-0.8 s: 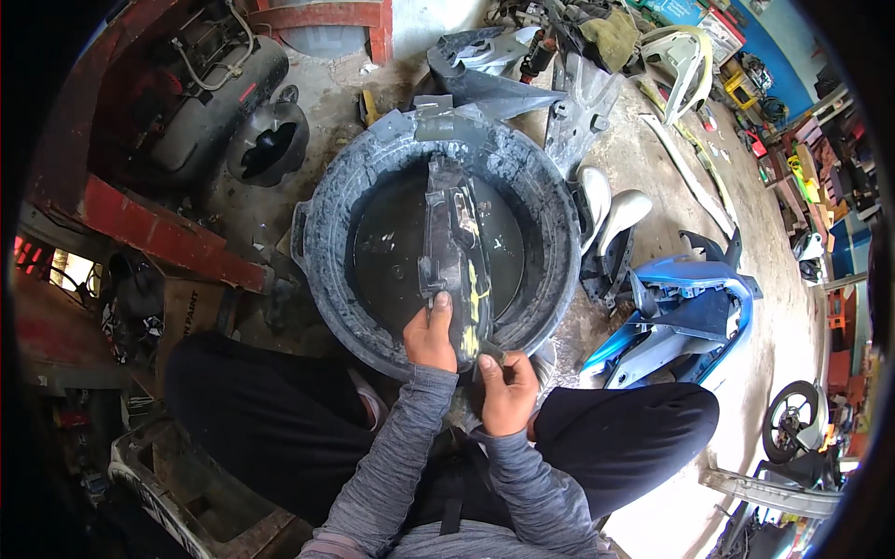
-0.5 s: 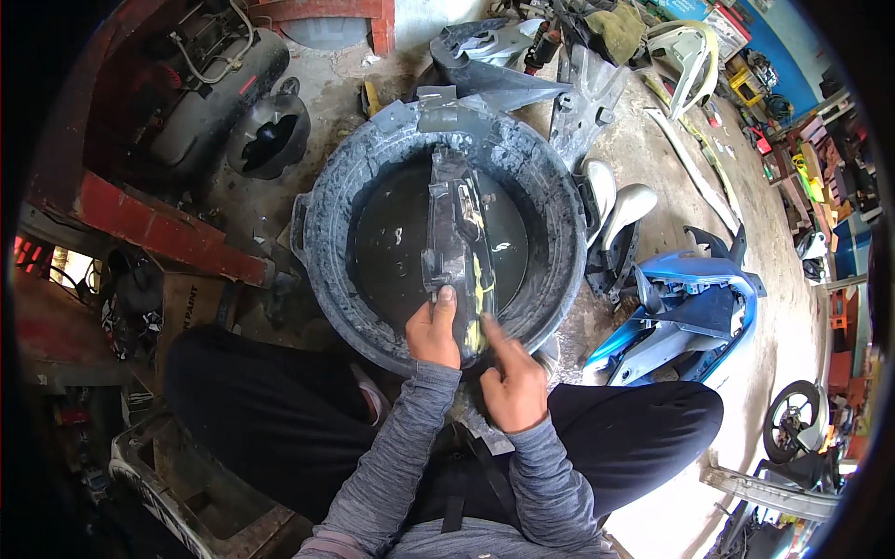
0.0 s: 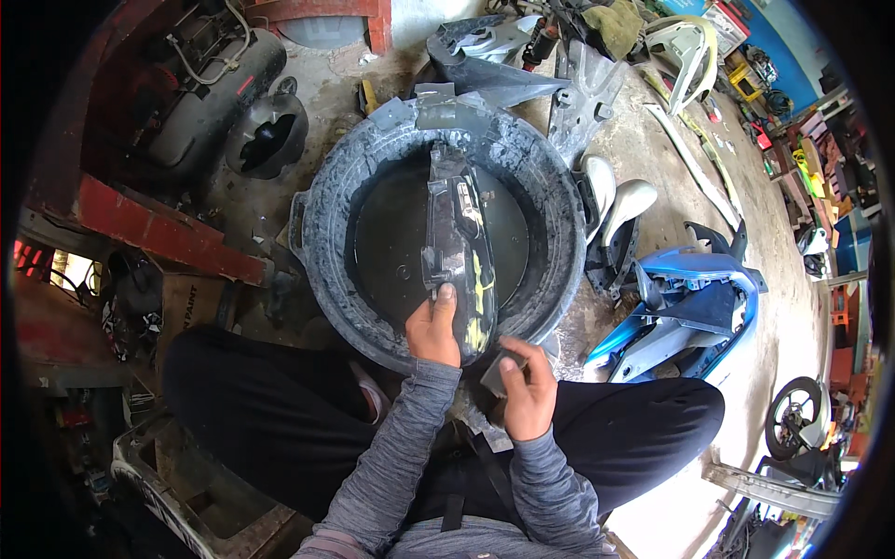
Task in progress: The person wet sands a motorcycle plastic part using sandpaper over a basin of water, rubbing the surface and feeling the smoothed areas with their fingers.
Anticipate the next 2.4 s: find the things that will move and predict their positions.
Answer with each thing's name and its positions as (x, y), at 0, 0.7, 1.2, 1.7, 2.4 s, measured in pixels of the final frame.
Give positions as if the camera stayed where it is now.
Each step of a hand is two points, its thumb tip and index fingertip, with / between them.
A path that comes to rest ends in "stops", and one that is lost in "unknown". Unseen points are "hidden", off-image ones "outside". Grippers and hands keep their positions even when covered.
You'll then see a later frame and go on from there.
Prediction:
small gray sandpaper piece: (498, 375) (504, 325) (505, 326) (507, 328) (509, 320)
right hand: (504, 364)/(503, 332) (494, 328)/(499, 332) (494, 330)/(500, 331) (502, 327)/(503, 330) (505, 326)/(507, 326)

